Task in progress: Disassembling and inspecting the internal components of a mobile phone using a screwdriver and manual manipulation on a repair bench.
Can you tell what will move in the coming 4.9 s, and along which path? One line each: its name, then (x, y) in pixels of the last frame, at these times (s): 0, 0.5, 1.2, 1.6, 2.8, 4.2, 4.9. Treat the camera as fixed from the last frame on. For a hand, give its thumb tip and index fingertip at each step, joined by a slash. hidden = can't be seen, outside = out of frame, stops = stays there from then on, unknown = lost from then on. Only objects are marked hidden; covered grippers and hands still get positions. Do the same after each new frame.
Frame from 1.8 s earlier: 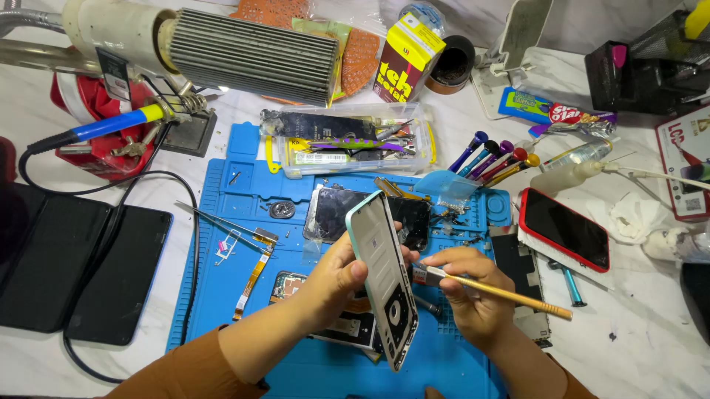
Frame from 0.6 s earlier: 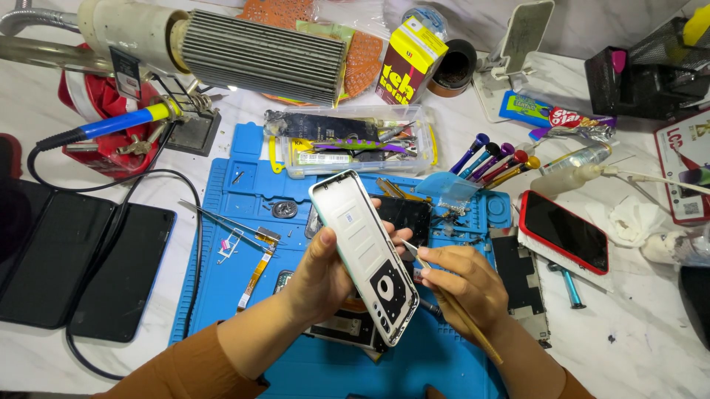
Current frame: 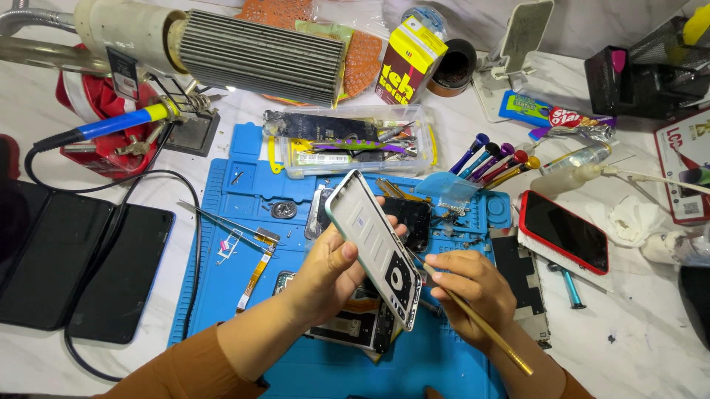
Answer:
mint-green phone back cover: (375, 249) (357, 277) (344, 265) (347, 267) (377, 263) (396, 276) (393, 274)
gold-handled craft knife: (475, 317) (457, 314) (446, 332) (450, 324) (470, 292) (443, 333) (446, 334)
left hand: (353, 250)/(380, 203) (326, 243)/(415, 236) (304, 227)/(382, 224) (311, 229)/(389, 226) (362, 244)/(391, 215) (400, 330)/(397, 239) (399, 326)/(395, 235)
right hand: (436, 292)/(434, 277) (427, 277)/(426, 276) (418, 299)/(417, 302) (425, 298)/(428, 299) (428, 284)/(427, 273) (412, 299)/(420, 295) (410, 299)/(422, 295)

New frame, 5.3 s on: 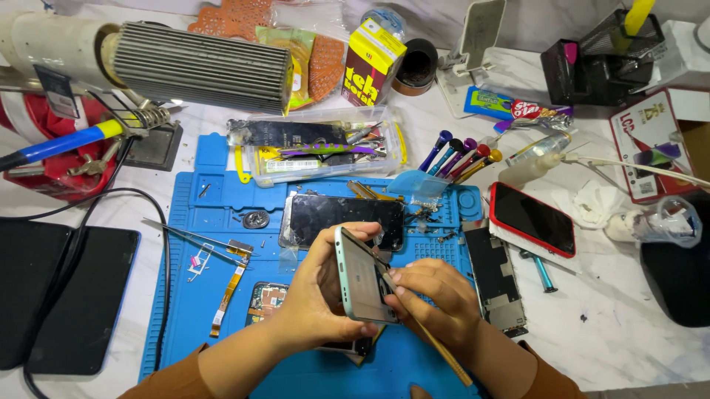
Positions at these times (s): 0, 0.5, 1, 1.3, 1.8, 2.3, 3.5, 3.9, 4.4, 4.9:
mint-green phone back cover: (364, 277) (360, 276) (349, 270) (343, 263) (345, 256) (336, 288) (333, 245) (334, 254) (338, 273) (341, 266)
gold-handled craft knife: (425, 329) (430, 331) (431, 321) (426, 310) (415, 317) (409, 313) (431, 300) (423, 293) (428, 286) (468, 291)
left hand: (373, 331)/(364, 238) (363, 328)/(360, 233) (342, 314)/(347, 223) (331, 303)/(343, 216) (345, 295)/(339, 210) (301, 265)/(367, 234) (330, 263)/(334, 198) (364, 303)/(353, 216) (371, 300)/(354, 221) (371, 318)/(353, 225)
right hand: (388, 299)/(398, 293) (390, 299)/(401, 294) (392, 293)/(402, 291) (405, 284)/(402, 284) (398, 283)/(394, 286) (398, 289)/(390, 280) (411, 276)/(408, 271) (408, 278)/(404, 269) (413, 267)/(411, 264) (432, 279)/(437, 262)

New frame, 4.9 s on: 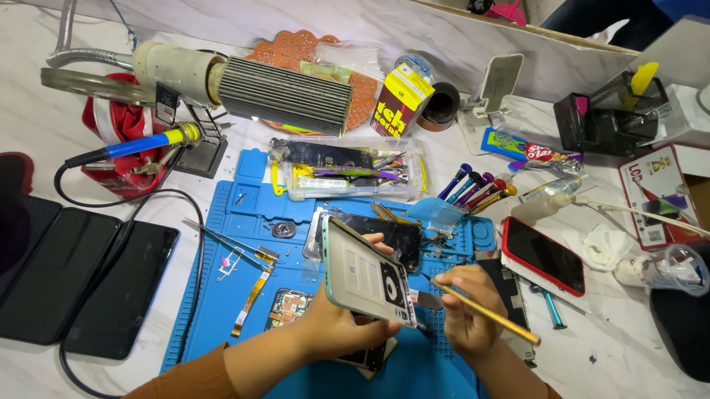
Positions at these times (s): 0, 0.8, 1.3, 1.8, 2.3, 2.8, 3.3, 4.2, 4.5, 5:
mint-green phone back cover: (368, 275) (344, 244) (340, 243) (346, 248) (346, 248) (350, 253) (352, 255) stops
gold-handled craft knife: (484, 310) (415, 289) stops
smartphone in red case: (544, 256) (544, 256) (544, 256) (542, 255) (542, 263) (550, 270) (550, 271) (499, 276) (478, 283) (480, 289)
flat white labeled packet: (537, 282) (537, 282) (537, 282) (537, 282) (532, 280) (541, 290) (541, 293) (558, 275) stops
left hand: (395, 324)/(381, 239) (353, 274)/(367, 226) (359, 286)/(363, 225) (366, 295)/(365, 224) (366, 295)/(367, 224) (366, 302)/(370, 230) (368, 302)/(372, 231) (366, 310)/(376, 238) (367, 306)/(375, 237) (370, 302)/(376, 236)
right hand: (449, 298)/(454, 281) (420, 277)/(425, 269) outside (531, 289)/(539, 236) (530, 292)/(524, 230) (553, 298)/(539, 249) (559, 309)/(540, 255) (509, 296)/(458, 290) (474, 309)/(445, 308) (468, 342)/(491, 266)

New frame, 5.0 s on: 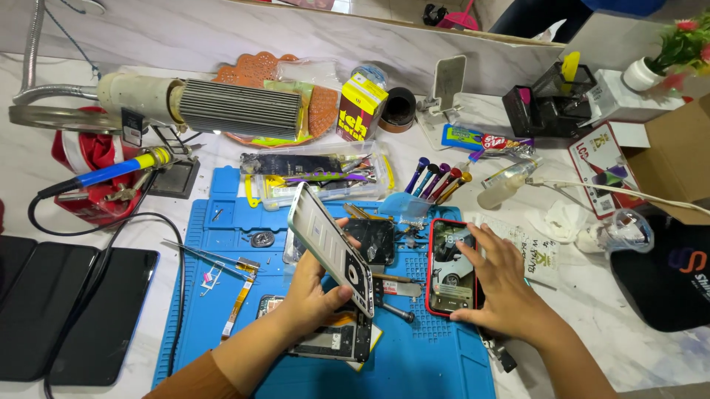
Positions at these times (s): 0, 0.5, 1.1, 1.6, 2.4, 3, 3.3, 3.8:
mint-green phone back cover: (331, 248) (329, 246) (330, 251) (335, 257) (339, 263) (344, 268) (347, 270) (348, 275)
left hand: (347, 287)/(349, 229) (346, 284)/(348, 229) (354, 299)/(345, 225) (359, 307)/(351, 229) (361, 310)/(352, 233) (366, 316)/(359, 238) (369, 320)/(359, 240) (369, 325)/(361, 242)
right hand: (450, 321)/(459, 245) (482, 244)/(489, 220) (490, 265)/(469, 249) (471, 278)/(446, 277) (487, 275)/(470, 280) (504, 274)/(484, 276) (514, 266)/(492, 275) (517, 267)/(497, 275)

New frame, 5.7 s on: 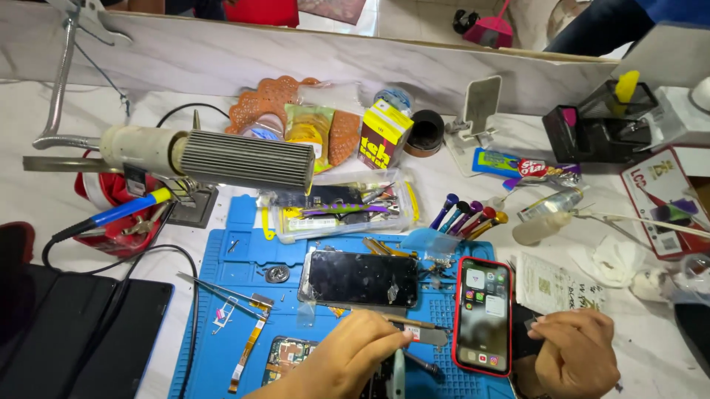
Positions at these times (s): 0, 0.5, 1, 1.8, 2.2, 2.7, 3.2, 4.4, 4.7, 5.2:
mint-green phone back cover: (398, 374) (397, 371) (372, 370) (361, 362) (358, 345) (318, 290) (297, 287) (345, 304) stops
gold-handled craft knife: (402, 319) (402, 319) (402, 319) (402, 319) (402, 319) (402, 319) (391, 320) (452, 263) (421, 271) (506, 310)
smartphone in red case: (483, 316) (483, 316) (483, 316) (481, 338) (584, 331) (602, 341) stops
left hand: (397, 361)/(410, 330) (395, 356)/(411, 330) outside/(380, 301) outside/(361, 307) (382, 393)/(360, 297) (334, 350)/(338, 256) (302, 348)/(327, 253) (362, 361)/(358, 260) (363, 355)/(368, 270) (364, 361)/(367, 269)
right hand: (558, 329)/(535, 331) (559, 329)/(532, 333) (516, 316)/(528, 283) (458, 330)/(516, 275) (566, 322)/(615, 283) (514, 299)/(526, 262) (423, 334)/(421, 324) (443, 290)/(451, 284) (437, 288)/(437, 280) (457, 293)/(464, 291)

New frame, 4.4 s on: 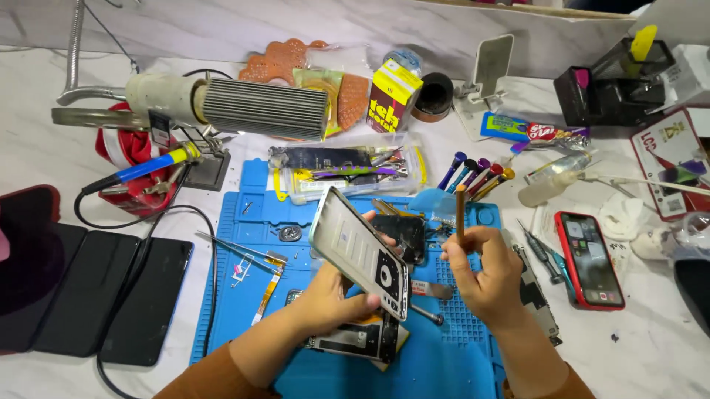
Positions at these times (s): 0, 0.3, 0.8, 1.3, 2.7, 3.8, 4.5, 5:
mint-green phone back cover: (359, 253) (361, 251) (362, 253) (359, 252) (363, 250) (370, 260) (368, 260) (371, 268)
gold-handled craft knife: (460, 219) (431, 226) (511, 260) (485, 287) (475, 303) (485, 303) (467, 302) (460, 293)
left hand: (376, 299)/(371, 215) (378, 294)/(380, 224) (378, 299)/(380, 223) (354, 278)/(375, 218) (387, 288)/(370, 218) (383, 300)/(387, 231) (395, 297)/(383, 231) (395, 306)/(375, 227)
right hand: (451, 244)/(459, 238) (446, 241)/(446, 234) (465, 245)/(471, 243) (453, 264)/(459, 255) (439, 278)/(435, 268) (444, 279)/(446, 267) (433, 272)/(442, 267) (430, 268)/(439, 265)

